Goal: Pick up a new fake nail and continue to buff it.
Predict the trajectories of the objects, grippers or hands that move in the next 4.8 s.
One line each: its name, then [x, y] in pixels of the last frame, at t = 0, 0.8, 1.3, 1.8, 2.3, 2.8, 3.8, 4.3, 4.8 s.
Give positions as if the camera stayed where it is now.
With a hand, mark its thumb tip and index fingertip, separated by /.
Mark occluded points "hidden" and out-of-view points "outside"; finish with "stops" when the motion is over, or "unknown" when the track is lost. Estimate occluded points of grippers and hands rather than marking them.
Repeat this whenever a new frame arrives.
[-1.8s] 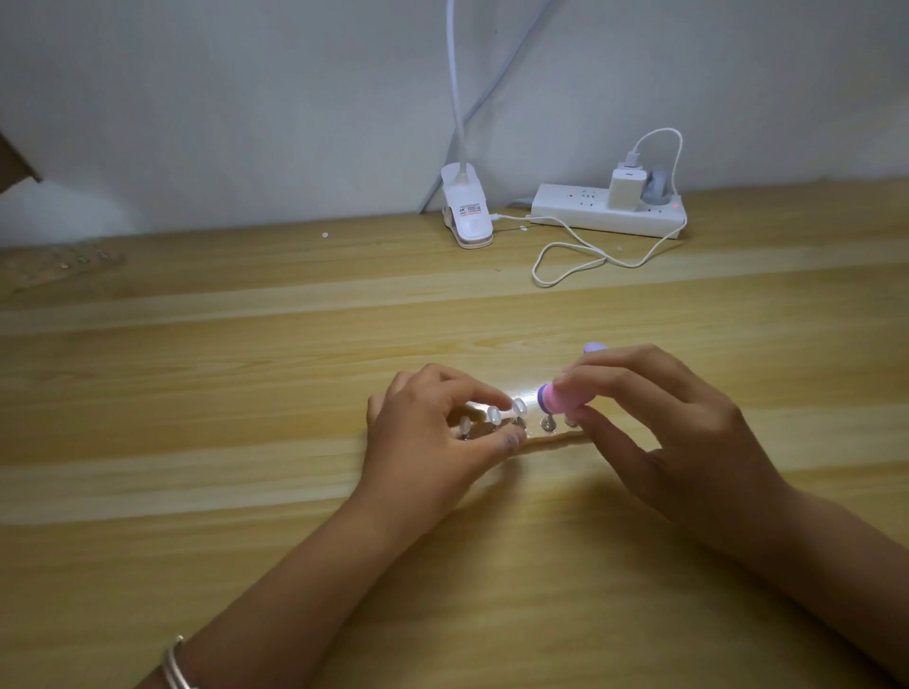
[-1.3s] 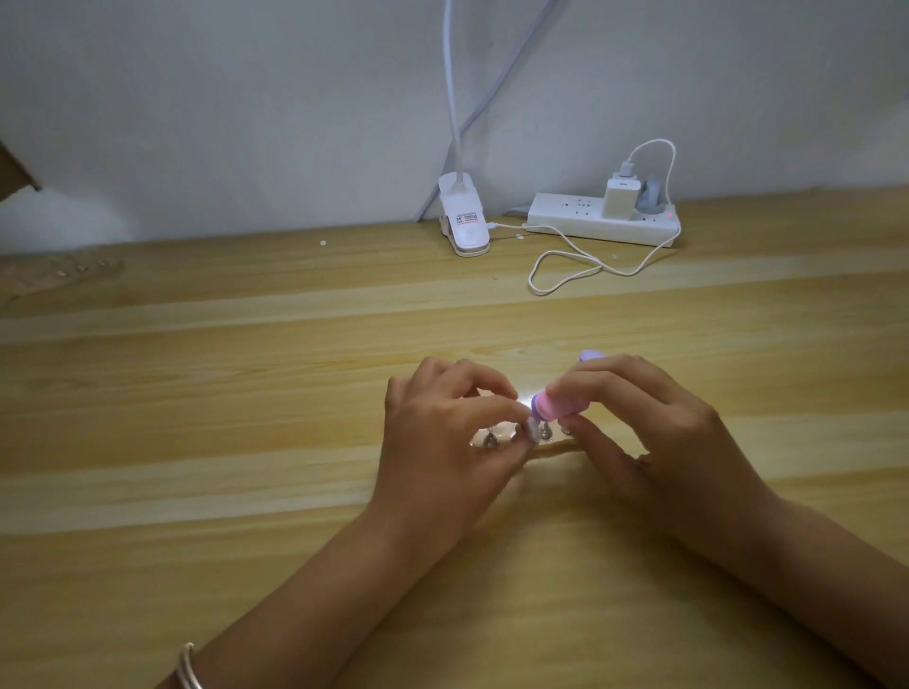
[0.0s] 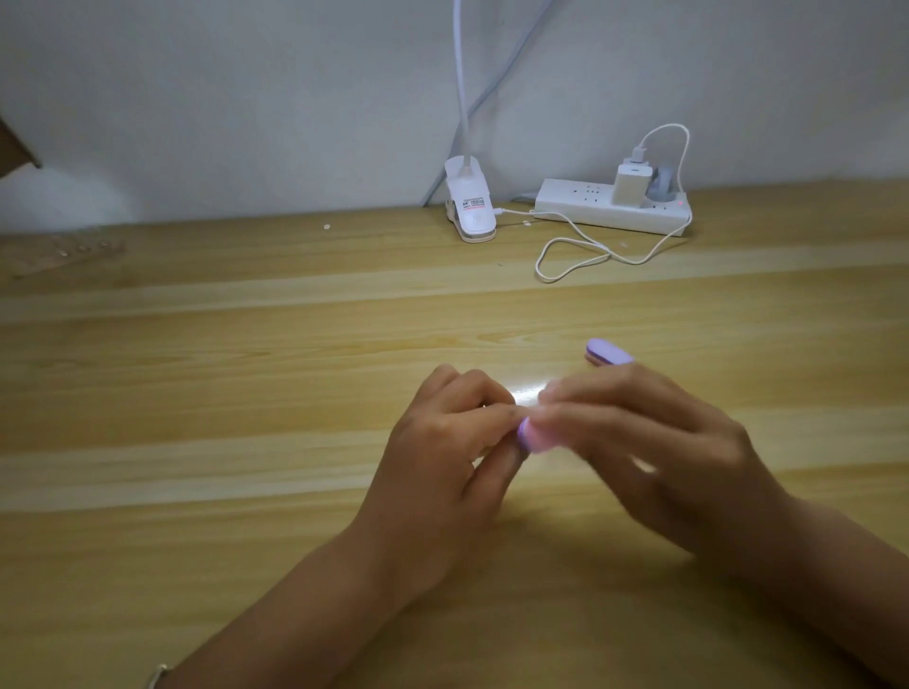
pink and purple nail buffer: [541, 429] [554, 425] [541, 437] [559, 420] [561, 420] [562, 422] [559, 432] [556, 432] [579, 395]
clear fake nail on metal peg: hidden [534, 407] [535, 408] [539, 419] [542, 431] [538, 431] [531, 437] [528, 438] [541, 410]
left hand: [529, 420]/[532, 432] [531, 416]/[549, 418] [531, 419]/[549, 424] [554, 425]/[560, 446] [550, 434]/[560, 462] [533, 436]/[545, 483] [523, 449]/[517, 481] [521, 449]/[514, 480] [532, 420]/[546, 441]
right hand: [571, 421]/[541, 406] [574, 418]/[551, 401] [567, 429]/[541, 417] [583, 420]/[561, 406] [581, 416]/[561, 405] [585, 418]/[562, 404] [572, 431]/[553, 422] [572, 434]/[551, 427] [591, 401]/[585, 363]

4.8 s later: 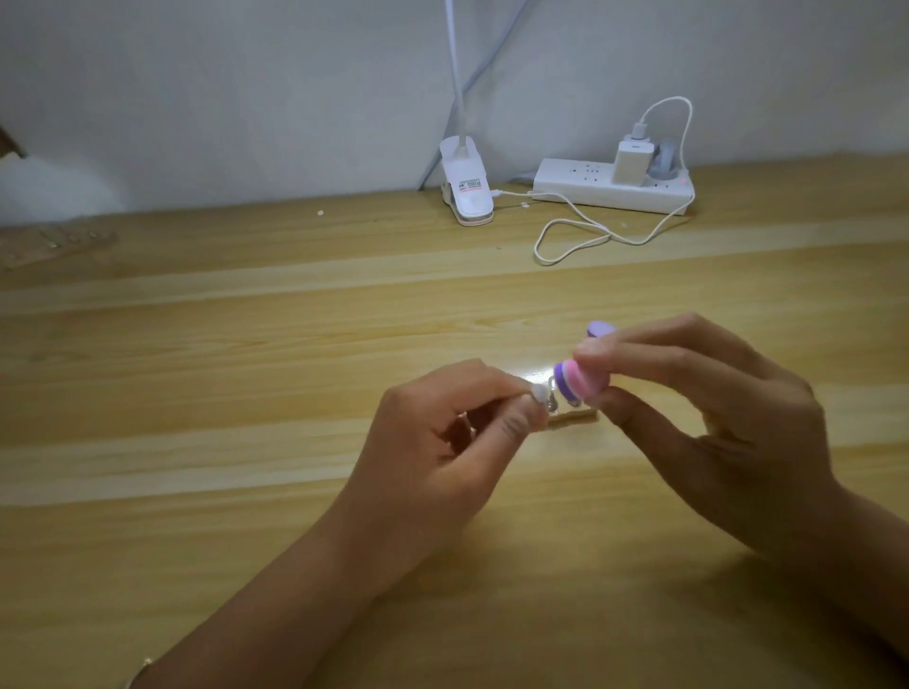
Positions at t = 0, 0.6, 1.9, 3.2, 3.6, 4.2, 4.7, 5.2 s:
pink and purple nail buffer: [579, 378] [520, 439] [529, 427] [579, 368] [543, 417] [562, 395] [552, 413] [533, 427]
left hand: [531, 404]/[545, 425] [526, 413]/[538, 406] [528, 403]/[548, 393] [521, 400]/[545, 430] [523, 406]/[522, 454] [527, 412]/[525, 452] [534, 405]/[551, 412] [525, 410]/[544, 402]
right hand: [591, 384]/[585, 345] [564, 419]/[529, 403] [561, 413]/[534, 400] [586, 374]/[577, 347] [569, 408]/[546, 402] [579, 398]/[558, 387] [579, 398]/[556, 377] [567, 406]/[535, 395]

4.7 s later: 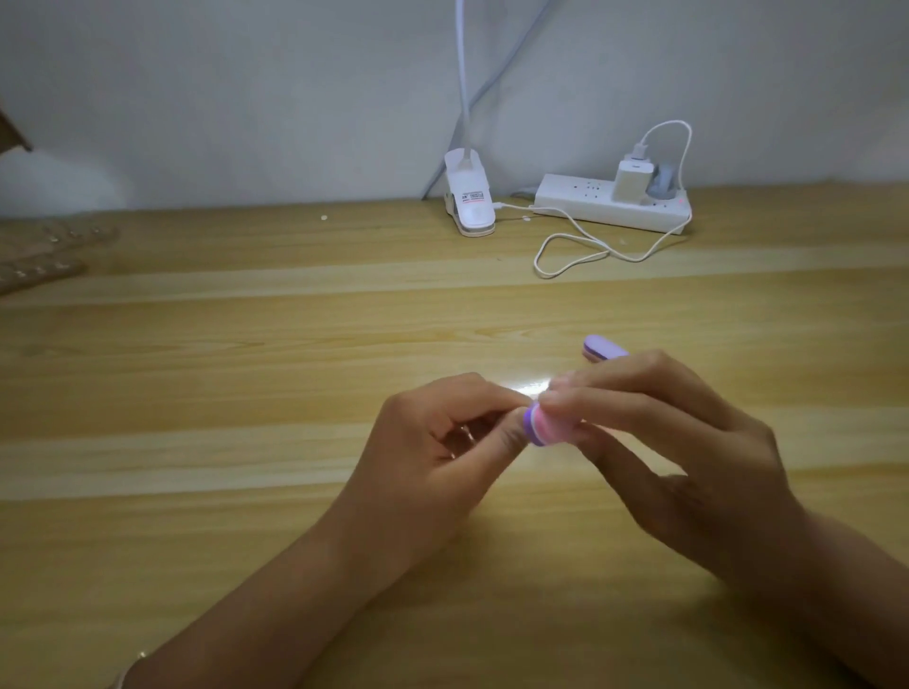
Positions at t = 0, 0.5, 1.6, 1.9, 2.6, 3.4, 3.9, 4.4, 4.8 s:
pink and purple nail buffer: [548, 423] [529, 437] [515, 439] [538, 411] [543, 414] [558, 403] [549, 411] [539, 428] [554, 399]
left hand: [531, 415]/[547, 423] [522, 420]/[541, 412] [514, 416]/[530, 405] [516, 413]/[534, 401] [526, 424]/[544, 413] [524, 413]/[542, 427] [521, 411]/[545, 419] [525, 417]/[549, 428] [519, 411]/[536, 448]
right hand: [575, 410]/[553, 388] [563, 417]/[532, 406] [553, 416]/[520, 406] [565, 403]/[537, 389] [567, 402]/[539, 389] [578, 398]/[557, 381] [567, 407]/[551, 392] [556, 418]/[540, 412] [571, 401]/[553, 391]

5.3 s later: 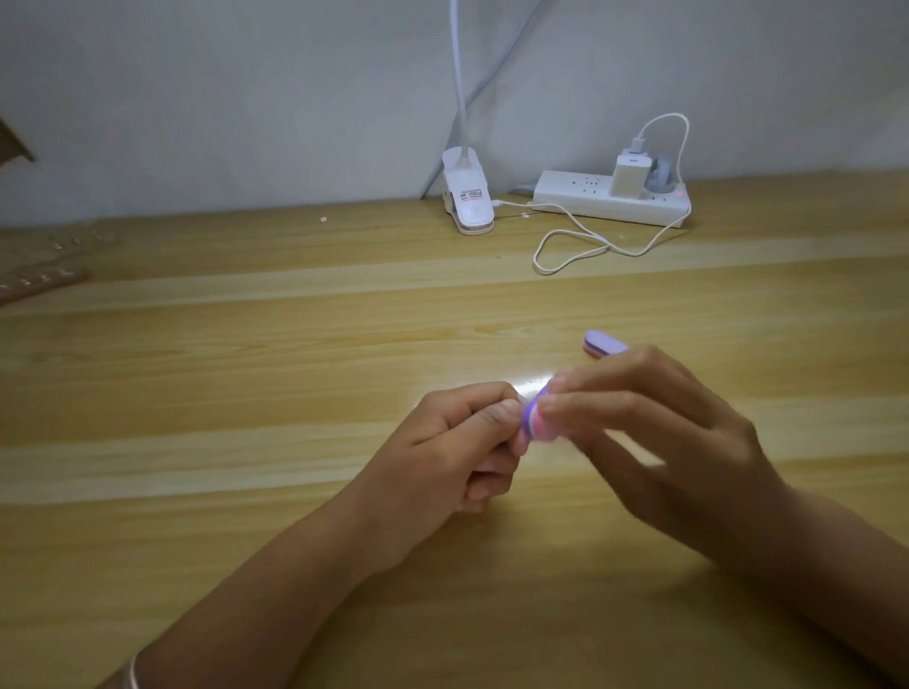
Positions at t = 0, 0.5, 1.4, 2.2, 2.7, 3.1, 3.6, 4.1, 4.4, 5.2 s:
pink and purple nail buffer: [541, 415] [529, 436] [549, 406] [558, 400] [549, 407] [551, 412] [551, 402] [549, 398] [577, 370] [628, 385]
clear fake nail on metal peg: hidden hidden [545, 424] [540, 419] [531, 410] [523, 403] [526, 413] [520, 404] [498, 366] [523, 401]
left hand: [520, 407]/[511, 452] [524, 415]/[504, 460] [540, 419]/[536, 468] [535, 418]/[532, 466] [522, 408]/[517, 457] [521, 403]/[515, 452] [527, 408]/[517, 460] [511, 400]/[510, 448] [492, 367]/[509, 394] [527, 413]/[525, 394]
right hand: [570, 409]/[544, 400] [564, 418]/[534, 415] [585, 399]/[550, 378] [583, 394]/[552, 377] [572, 403]/[548, 382] [567, 407]/[550, 397] [570, 401]/[549, 388] [572, 394]/[551, 385] [592, 374]/[578, 359] [617, 397]/[606, 373]

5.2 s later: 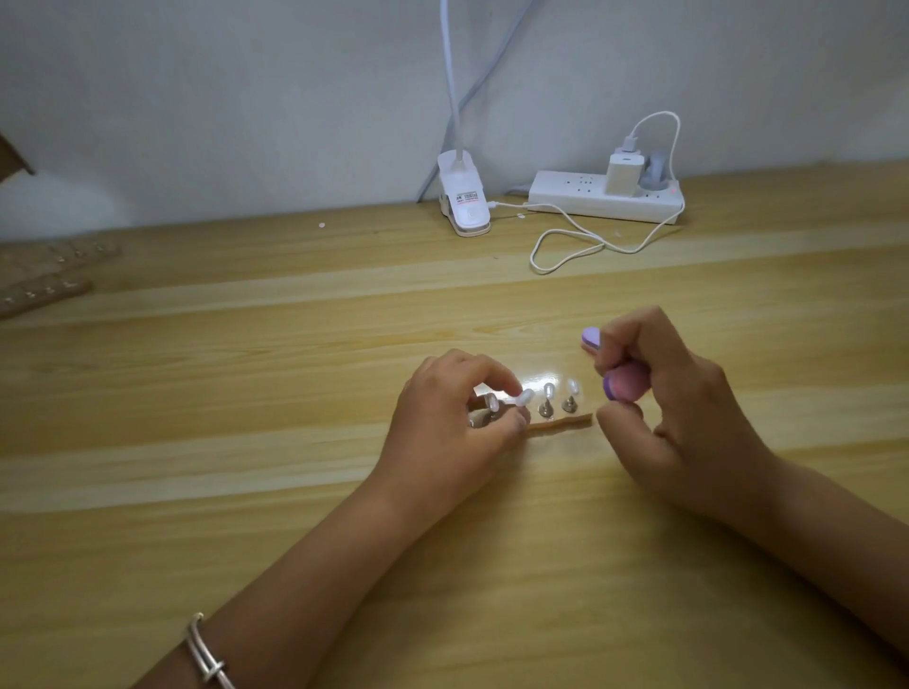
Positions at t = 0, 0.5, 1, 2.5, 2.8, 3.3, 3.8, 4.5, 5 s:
pink and purple nail buffer: [625, 381] [614, 417] [637, 384] [549, 394] [552, 389] [537, 406] [524, 424] [544, 397] [547, 388]
clear fake nail on metal peg: [547, 401] [542, 419] [523, 392] [527, 396] [526, 394] [525, 390] [523, 387] hidden hidden
left hand: [527, 411]/[524, 392] [537, 427]/[533, 398] [536, 399]/[544, 380] [533, 409]/[540, 394] [528, 404]/[535, 396] [527, 406]/[533, 395] [521, 401]/[531, 384] [527, 400]/[541, 395] [528, 403]/[538, 395]
right hand: [614, 392]/[603, 369] [546, 415]/[548, 402] [628, 412]/[578, 368] [571, 397]/[548, 363] [574, 385]/[549, 355] [570, 395]/[539, 371] [554, 410]/[529, 388] [566, 396]/[543, 359] [575, 379]/[545, 355]

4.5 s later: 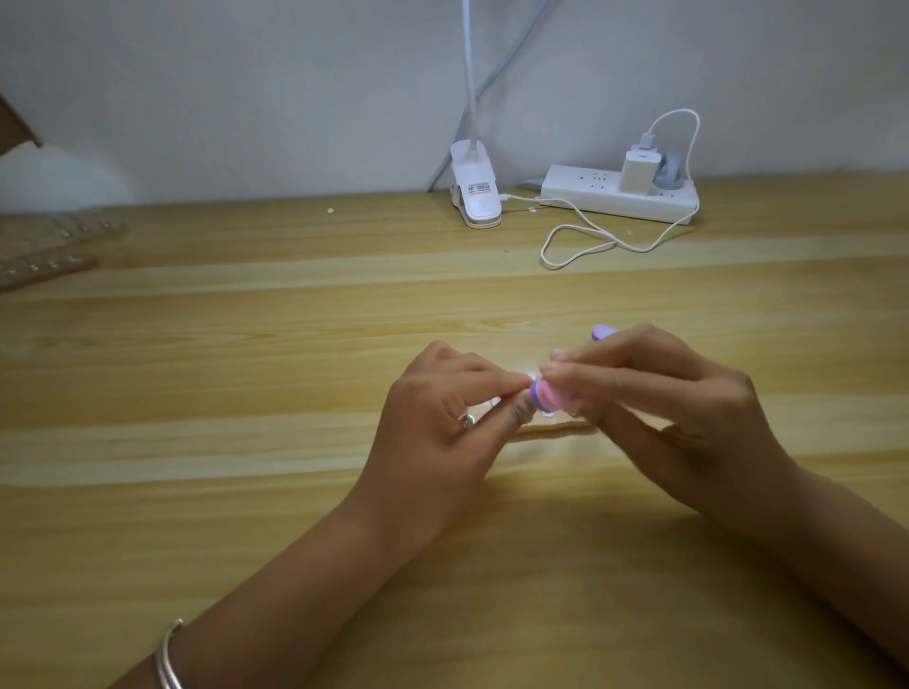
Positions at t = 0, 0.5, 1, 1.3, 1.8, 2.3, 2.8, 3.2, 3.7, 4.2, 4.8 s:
pink and purple nail buffer: [554, 392] [558, 383] [535, 406] [550, 392] [542, 412] [557, 392] [551, 391] [530, 426] [554, 406] [570, 380] [568, 379]
clear fake nail on metal peg: hidden hidden hidden hidden [540, 380] hidden hidden hidden hidden [557, 401] [538, 382]
left hand: [537, 394]/[552, 389] [538, 397]/[548, 390] [528, 398]/[544, 386] [535, 393]/[549, 386] [537, 398]/[558, 383] [536, 400]/[546, 393] [534, 401]/[544, 394] [531, 401]/[553, 382] [547, 396]/[562, 379] [555, 397]/[567, 416] [527, 384]/[552, 406]
right hand: [576, 392]/[555, 353] [586, 375]/[557, 349] [569, 395]/[539, 367] [575, 390]/[555, 356] [561, 404]/[548, 374] [584, 393]/[553, 360] [578, 393]/[549, 362] [561, 408]/[532, 386] [569, 399]/[553, 375] [585, 380]/[571, 358] [581, 382]/[570, 355]

